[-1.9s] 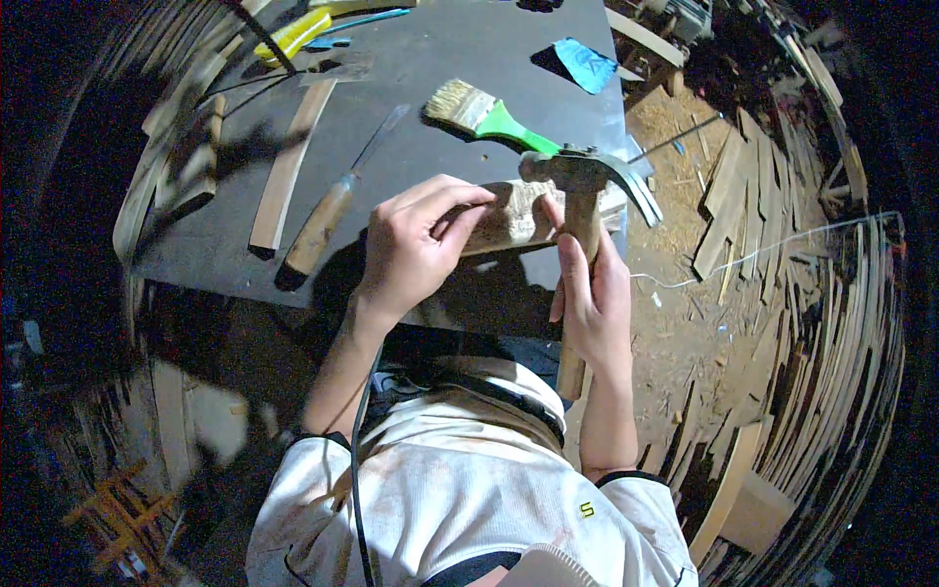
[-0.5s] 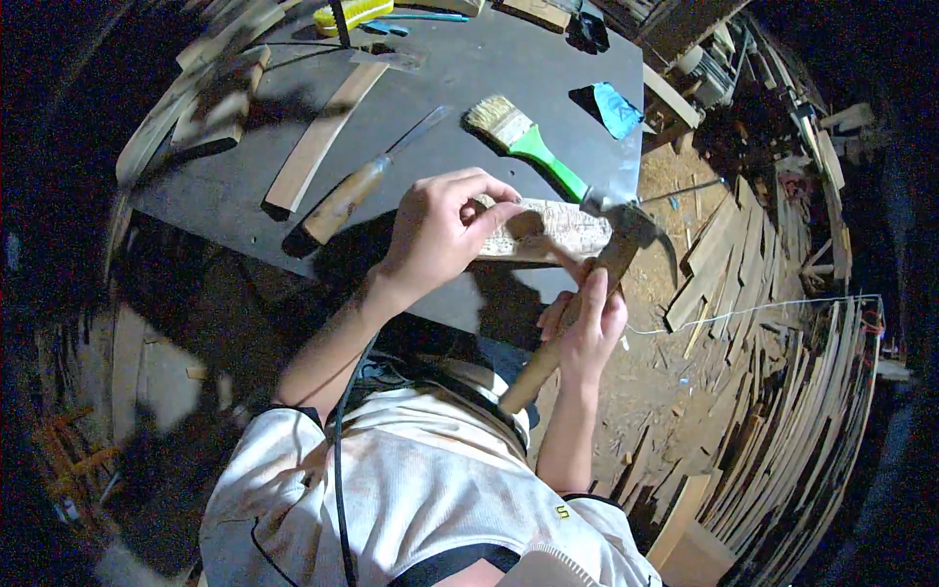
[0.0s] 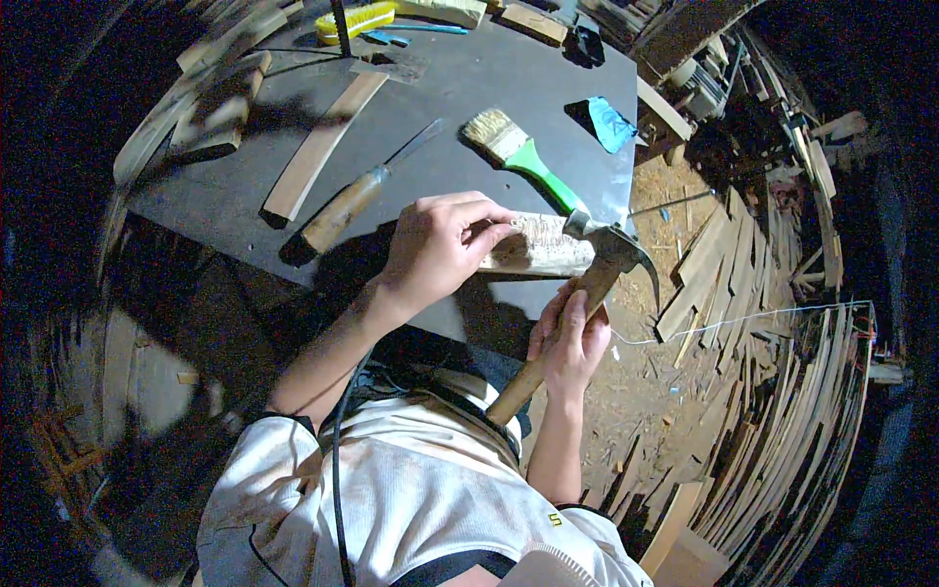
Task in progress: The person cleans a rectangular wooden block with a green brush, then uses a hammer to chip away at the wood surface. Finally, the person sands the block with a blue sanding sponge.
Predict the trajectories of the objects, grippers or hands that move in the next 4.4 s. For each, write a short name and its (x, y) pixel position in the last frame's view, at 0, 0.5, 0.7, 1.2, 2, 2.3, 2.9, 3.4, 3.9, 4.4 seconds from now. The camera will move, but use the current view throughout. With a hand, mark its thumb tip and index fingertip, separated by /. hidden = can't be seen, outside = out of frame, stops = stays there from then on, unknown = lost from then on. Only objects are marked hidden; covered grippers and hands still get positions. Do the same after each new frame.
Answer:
claw hammer with wooden handle: (590, 291) (630, 304) (576, 284) (591, 281) (584, 272) (585, 275) (584, 274) (584, 275) (606, 297) (568, 283)
left hand: (507, 227)/(503, 219) (514, 231)/(504, 222) (516, 230)/(502, 222) (520, 230)/(498, 222) (500, 227)/(503, 218) (499, 228)/(502, 216) (497, 223)/(495, 215) (495, 225)/(497, 215) (503, 228)/(504, 178) (512, 228)/(504, 169)
right hand: (577, 290)/(561, 289) (603, 304)/(592, 297) (566, 299)/(565, 286) (557, 300)/(559, 288) (572, 266)/(564, 243) (572, 265)/(563, 241) (568, 268)/(562, 241) (567, 268)/(562, 242) (580, 295)/(569, 289) (555, 289)/(551, 282)

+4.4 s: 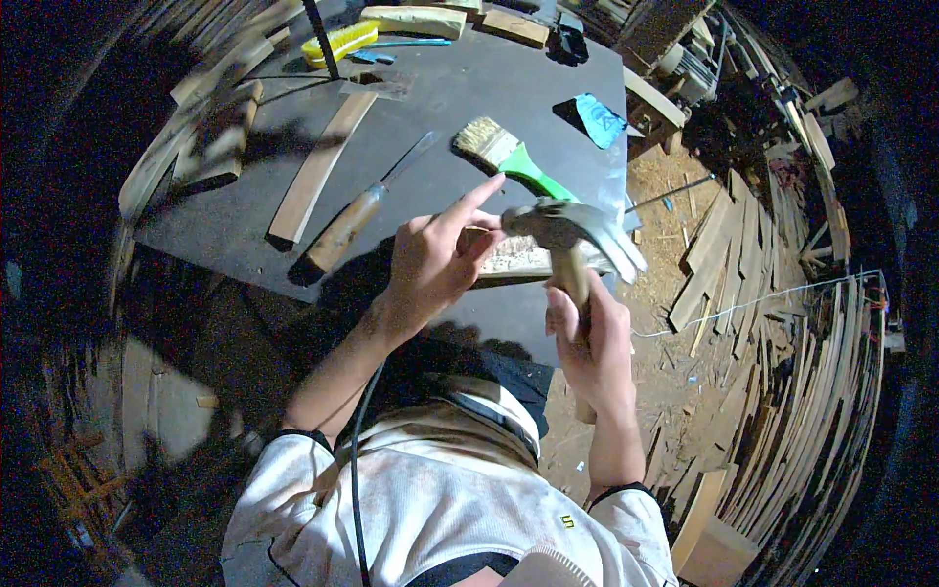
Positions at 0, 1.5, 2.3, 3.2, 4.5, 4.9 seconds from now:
claw hammer with wooden handle: (571, 279) (570, 268) (593, 283) (595, 268) (575, 267) (610, 284)
left hand: (511, 230)/(498, 172) (482, 227)/(494, 216) (506, 232)/(508, 173) (502, 235)/(509, 220) (490, 230)/(498, 218) (510, 235)/(507, 196)
right hand: (558, 286)/(554, 280) (550, 267)/(553, 268) (568, 291)/(565, 284) (589, 264)/(571, 256) (559, 270)/(561, 265) (578, 293)/(580, 288)

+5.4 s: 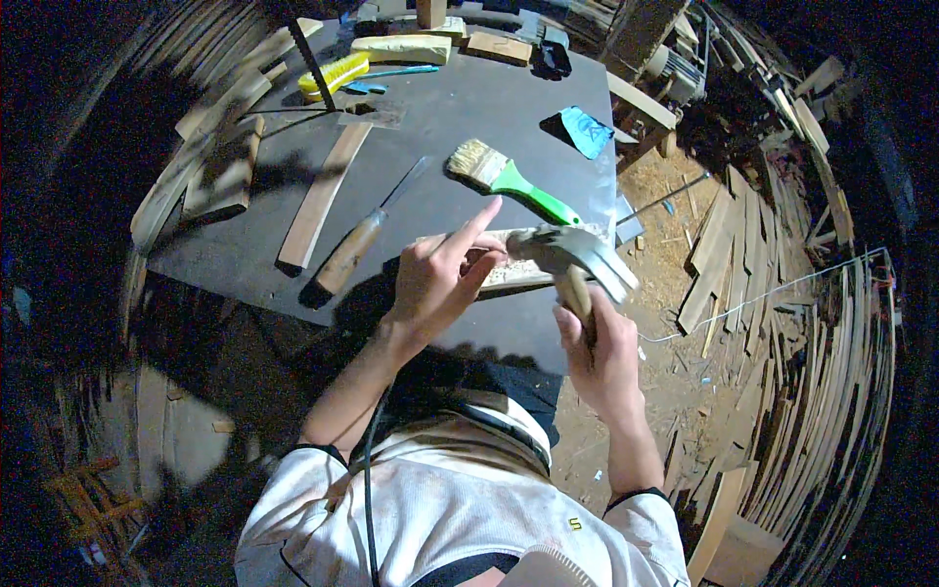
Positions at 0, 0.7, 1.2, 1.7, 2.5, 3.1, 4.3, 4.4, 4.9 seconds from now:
claw hammer with wooden handle: (577, 296) (563, 279) (561, 280) (560, 277) (579, 284) (566, 275) (555, 277) stops
small metal nail: (505, 255) (496, 248) (493, 236) (492, 239) (500, 245) (495, 242) (492, 235) stops
left hand: (507, 249)/(496, 197) (484, 247)/(491, 237) (483, 232)/(481, 224) (484, 240)/(485, 231) (507, 246)/(489, 240) (480, 247)/(488, 236) (477, 242)/(483, 233) stops
right hand: (562, 308)/(566, 298) (550, 280)/(555, 276) (546, 280)/(553, 274) (547, 280)/(550, 274) (556, 298)/(570, 280) (558, 279)/(553, 273) (544, 284)/(549, 284) stops

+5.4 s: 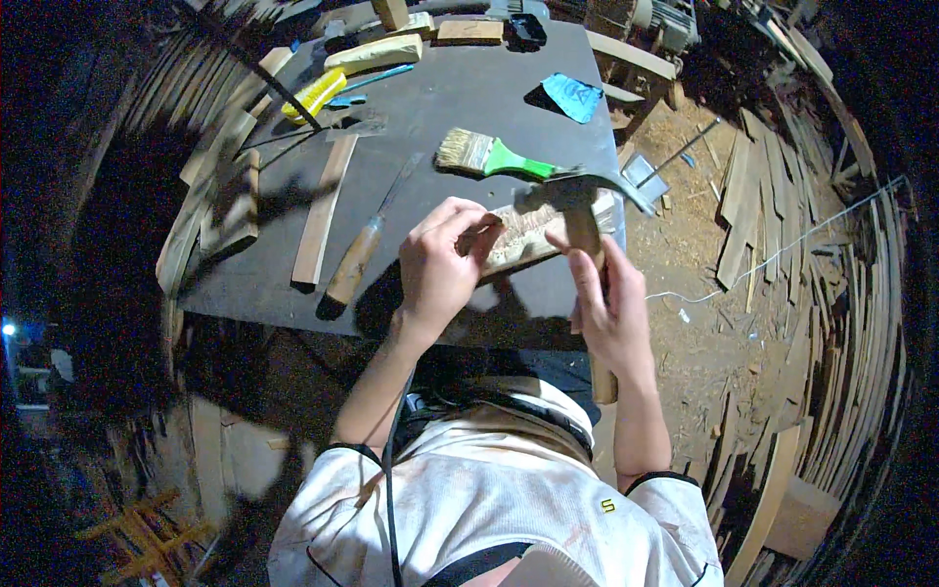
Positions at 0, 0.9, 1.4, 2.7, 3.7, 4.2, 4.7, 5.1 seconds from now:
claw hammer with wooden handle: (585, 247) (576, 240) (580, 231) (568, 253) (568, 251) (566, 252) (571, 257) (585, 252)
small metal nail: (502, 225) (499, 224) (500, 226) (489, 237) (489, 239) (487, 236) (488, 239) (496, 241)
left hand: (487, 224)/(484, 216) (504, 229)/(490, 229) (487, 230)/(484, 219) (481, 241)/(476, 236) stops
right hand: (573, 254)/(570, 251) (566, 265)/(585, 248) (569, 239)/(573, 242) (554, 261)/(560, 257) (555, 259)/(562, 254) (556, 259)/(558, 245) (560, 265)/(565, 255) (571, 279)/(589, 257)

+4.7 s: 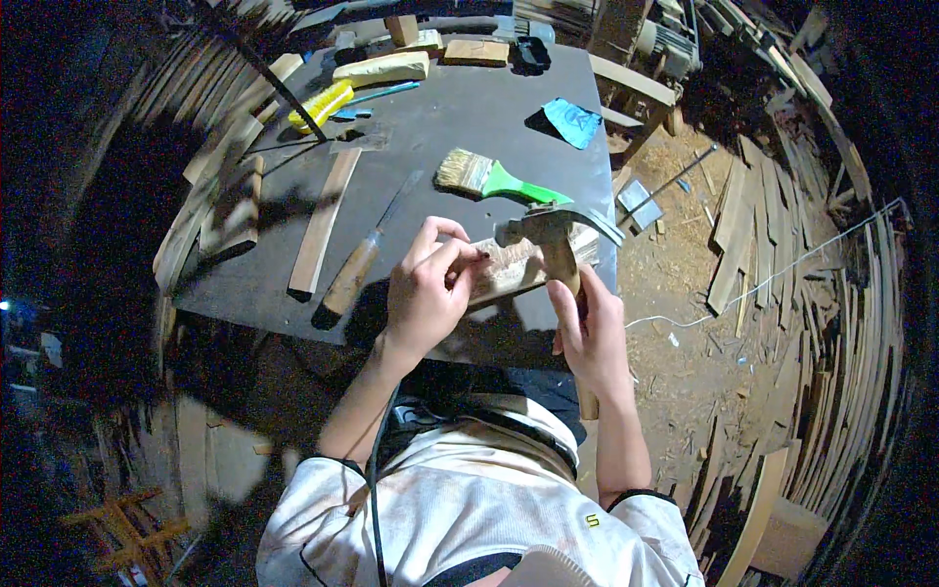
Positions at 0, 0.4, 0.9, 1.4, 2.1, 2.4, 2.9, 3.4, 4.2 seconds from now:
claw hammer with wooden handle: (563, 279) (576, 275) (579, 261) (561, 269) (565, 271) (597, 275) (571, 276) (570, 274) (558, 263)
right hand: (552, 286)/(557, 277) (562, 300)/(581, 279) (563, 272)/(568, 271) (548, 276)/(556, 268) (550, 278)/(555, 275) (571, 288)/(572, 283) (554, 298)/(572, 285) (556, 286)/(565, 281) (544, 269)/(556, 274)

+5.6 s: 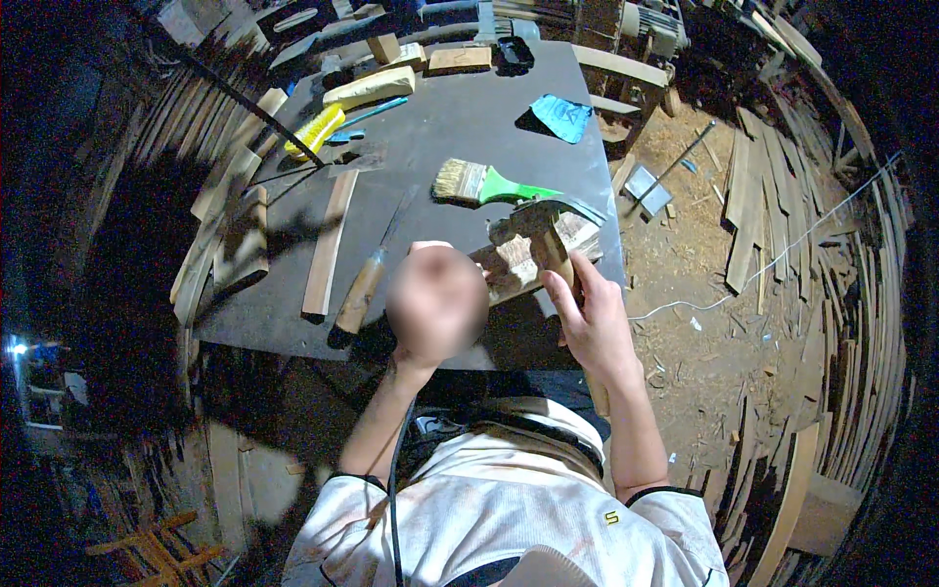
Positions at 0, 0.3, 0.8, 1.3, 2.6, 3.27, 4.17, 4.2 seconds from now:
right hand: (545, 276)/(556, 276) (546, 273)/(556, 273) (545, 277)/(556, 272) (544, 276)/(556, 274) (558, 302)/(573, 289) (548, 273)/(563, 270) stops

